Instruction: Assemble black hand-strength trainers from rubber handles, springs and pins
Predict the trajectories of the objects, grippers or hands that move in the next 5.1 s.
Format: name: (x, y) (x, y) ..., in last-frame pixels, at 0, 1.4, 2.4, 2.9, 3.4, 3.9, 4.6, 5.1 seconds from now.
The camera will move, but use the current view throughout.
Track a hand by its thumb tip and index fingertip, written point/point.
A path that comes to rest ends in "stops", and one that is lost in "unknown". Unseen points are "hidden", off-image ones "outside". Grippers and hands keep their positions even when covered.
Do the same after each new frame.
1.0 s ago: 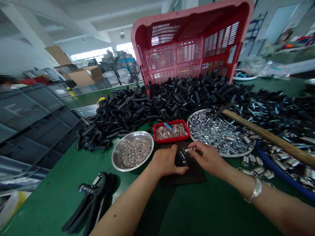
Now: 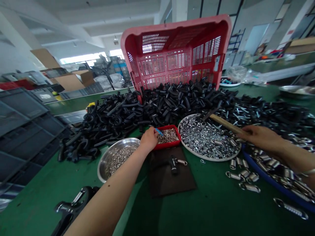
plain black rubber handle: hidden hidden hidden hidden hidden (100, 124) (158, 147) (161, 150)
wooden-handled hammer: (241, 132) (222, 161) (224, 140) (231, 138) stops
left hand: (157, 135)/(157, 134) (178, 166)/(172, 152) (176, 171)/(163, 155) (130, 141)/(130, 141) (116, 145)/(122, 139) (111, 129)/(113, 125) (158, 144)/(168, 152) (161, 149)/(168, 155)
right hand: (238, 134)/(241, 132) (229, 172)/(225, 159) (231, 147)/(227, 140) (170, 148)/(174, 152) (169, 151)/(171, 155) (169, 150)/(170, 155) (169, 151)/(170, 153) (169, 152)/(171, 156)

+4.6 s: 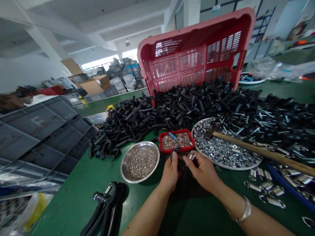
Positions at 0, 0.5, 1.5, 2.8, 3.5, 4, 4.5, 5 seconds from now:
black handle with metal spring: (186, 164) (185, 166) (185, 168) (186, 170) (184, 173) (184, 171) stops
plain black rubber handle: (175, 153) (177, 156) (180, 156) (183, 156) (184, 157) (182, 158) (182, 159) (176, 159)
left hand: (175, 151)/(184, 158) (178, 156)/(184, 161) (178, 156)/(188, 161) (197, 179)/(181, 149) (192, 186)/(183, 152) (194, 183)/(178, 154) (193, 183)/(179, 156) (173, 144)/(170, 143)
right hand: (185, 158)/(186, 160) (185, 159)/(188, 163) (185, 162)/(188, 166) (186, 150)/(181, 152) (192, 146)/(188, 148) (184, 141)/(184, 139) (184, 138)/(184, 139) (187, 139)/(186, 141)

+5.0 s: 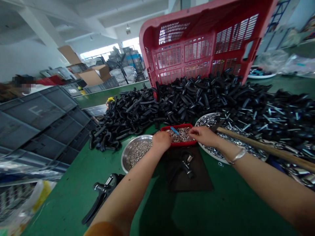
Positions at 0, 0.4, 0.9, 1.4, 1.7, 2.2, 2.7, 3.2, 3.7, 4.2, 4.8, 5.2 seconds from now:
plain black rubber handle: (177, 155) (177, 155) (183, 154) (186, 155) (186, 156) (183, 158) (182, 155) (181, 156) (180, 158) (177, 157) (189, 173) (190, 174)
wooden-handled hammer: (257, 144) (257, 144) (257, 144) (257, 144) (257, 144) (258, 145) (244, 165) (232, 172) (233, 171) (264, 143) (262, 146) (262, 146)
left hand: (175, 140)/(172, 138) (173, 136)/(173, 136) (179, 152)/(177, 153) (184, 156)/(179, 156) (186, 161)/(181, 160) (193, 181)/(182, 155) (194, 180)/(181, 151) (195, 180)/(180, 152) (194, 181)/(180, 152) (191, 179)/(182, 159) (176, 149)/(176, 158) (179, 158)/(175, 151)
right hand: (190, 135)/(189, 136) (195, 151)/(194, 153) (194, 152)/(193, 153) (196, 159)/(190, 153) (200, 161)/(190, 153) (257, 147)/(254, 144) (252, 174)/(237, 155) (235, 175)/(222, 158) (234, 176)/(220, 160) (251, 144)/(248, 137) (192, 156)/(190, 156) (179, 134)/(179, 134)

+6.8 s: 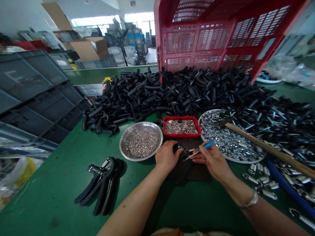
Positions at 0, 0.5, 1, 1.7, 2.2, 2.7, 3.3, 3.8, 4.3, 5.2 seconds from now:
black handle with metal spring: (181, 157) (180, 158) (180, 159) (179, 160) (178, 159) (179, 159) (188, 160) (183, 164) stops
plain black rubber handle: (188, 167) (188, 167) (188, 167) (187, 169) (186, 167) (185, 171) (194, 169) (192, 176) stops
blue-handled thin metal tool: (203, 149) (209, 148) (210, 150) (207, 145) (207, 150) (199, 156) (200, 119) stops
left hand: (181, 149)/(177, 144) (181, 149)/(177, 144) (182, 149)/(177, 144) (181, 149)/(177, 144) (181, 150)/(177, 144) (181, 149)/(177, 144) (182, 150)/(182, 143) (158, 140)/(154, 142) (144, 142)/(144, 142) (178, 151)/(181, 148)
right hand: (202, 145)/(203, 145) (203, 150)/(208, 146) (203, 151)/(207, 147) (205, 143)/(208, 142) (202, 151)/(206, 147) (197, 155)/(199, 152) (195, 120)/(198, 121) (178, 126)/(180, 127) unknown

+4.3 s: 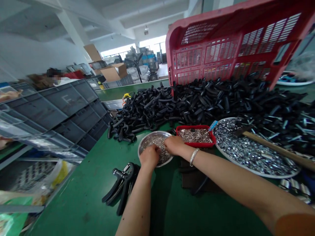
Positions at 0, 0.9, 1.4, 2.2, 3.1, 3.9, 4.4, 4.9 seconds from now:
black handle with metal spring: (190, 170) (190, 170) (197, 163) (195, 165) (193, 166) (192, 166) (194, 167) (191, 172)
plain black rubber handle: (202, 185) (202, 185) (204, 173) (203, 174) (203, 174) (204, 176) (206, 177) (203, 180)
left hand: (159, 149)/(159, 149) (192, 158)/(195, 156) (193, 160)/(196, 158) (193, 160)/(195, 158) (192, 160)/(194, 158) (192, 160)/(194, 158) (193, 160)/(194, 158) (195, 156)/(194, 156)

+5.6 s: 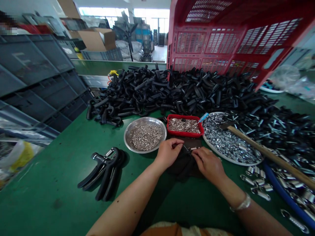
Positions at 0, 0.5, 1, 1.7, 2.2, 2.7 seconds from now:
black handle with metal spring: (184, 157) (182, 157) (198, 158) (204, 154) (207, 157) (207, 157)
plain black rubber handle: (190, 166) (190, 167) (192, 167) (193, 163) (198, 164) (199, 165)
wooden-handled hammer: (265, 151) (265, 151) (265, 151) (265, 151) (272, 154) (267, 165)
left hand: (181, 144)/(184, 142) (182, 146)/(185, 144) (189, 150)/(191, 150) (189, 153)/(189, 152) (188, 154)/(192, 147) (194, 173)/(197, 154)
right hand: (194, 154)/(192, 153) (196, 157)/(191, 154) (199, 166)/(192, 155) (202, 167)/(194, 156) (256, 154)/(250, 147) (274, 170)/(266, 159)

